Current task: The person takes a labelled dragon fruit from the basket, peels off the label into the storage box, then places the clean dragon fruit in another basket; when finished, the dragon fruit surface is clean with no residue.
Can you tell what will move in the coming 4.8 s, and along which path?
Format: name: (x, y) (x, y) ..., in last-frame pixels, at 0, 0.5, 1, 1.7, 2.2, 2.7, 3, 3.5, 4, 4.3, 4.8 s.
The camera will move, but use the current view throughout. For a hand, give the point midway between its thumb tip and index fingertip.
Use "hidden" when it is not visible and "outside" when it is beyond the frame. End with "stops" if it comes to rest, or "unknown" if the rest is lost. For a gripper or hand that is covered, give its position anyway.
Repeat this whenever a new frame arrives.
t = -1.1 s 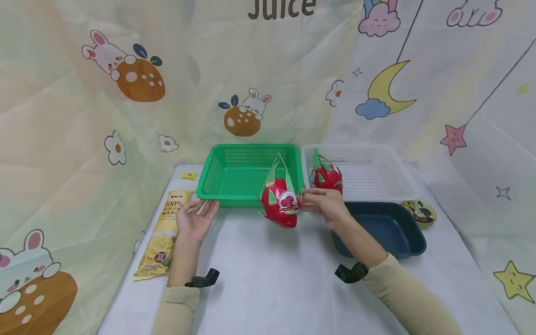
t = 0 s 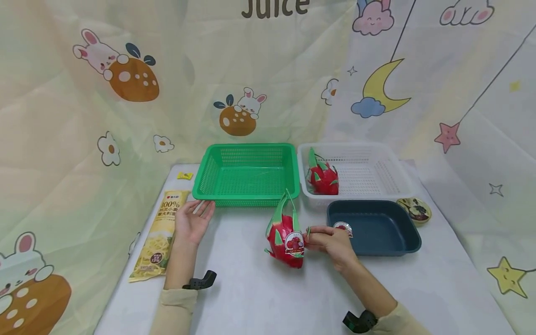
round red and white sticker label: (294, 244) (290, 250) (283, 246) (278, 236) (278, 235) (278, 235) (279, 237) (280, 241) (280, 242) (280, 244) (278, 246)
left hand: (199, 198) (201, 197) (210, 199) (251, 212) (259, 212) (262, 212) (261, 212) (261, 215) stops
right hand: (310, 233) (306, 240) (301, 241) (299, 231) (300, 220) (293, 220) (293, 223) (293, 226) (292, 229) (291, 233) (288, 236)

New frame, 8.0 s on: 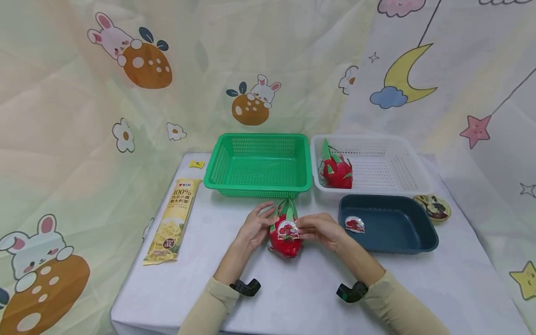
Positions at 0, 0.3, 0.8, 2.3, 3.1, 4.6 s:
round red and white sticker label: (287, 230) (288, 230) (289, 231) (298, 215) (318, 202) (374, 217)
right hand: (298, 224) (299, 224) (298, 224) (308, 209) (333, 194) (383, 204)

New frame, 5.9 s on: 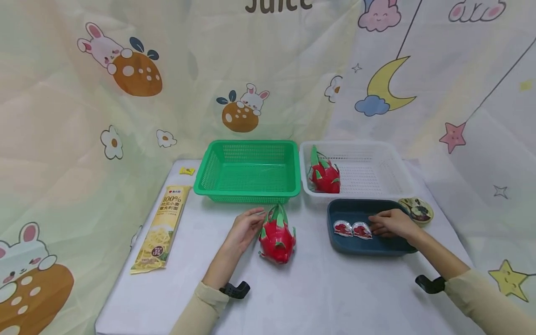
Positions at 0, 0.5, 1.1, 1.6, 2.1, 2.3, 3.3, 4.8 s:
red dragon fruit: (276, 241) (277, 241) (277, 241) (277, 241) (277, 241) (276, 241) (280, 243) (316, 242)
left hand: (265, 214) (263, 213) (265, 212) (265, 212) (265, 213) (265, 213) (265, 213) (276, 201)
right hand: (375, 222) (373, 225) (367, 218) (334, 213) (299, 227) (295, 230) (298, 228) (335, 224)

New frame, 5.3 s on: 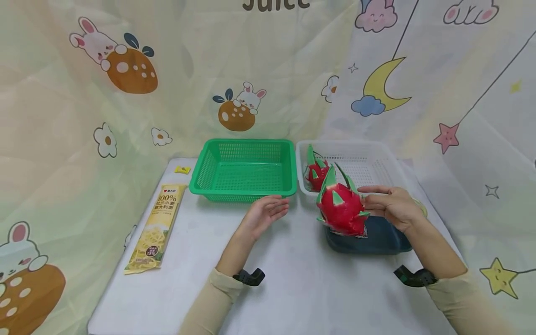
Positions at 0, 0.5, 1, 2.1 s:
red dragon fruit: (342, 208) (353, 181) (358, 173) (351, 179)
left hand: (282, 199) (294, 197) (298, 198) (300, 193)
right hand: (365, 194) (379, 171) (379, 162) (369, 164)

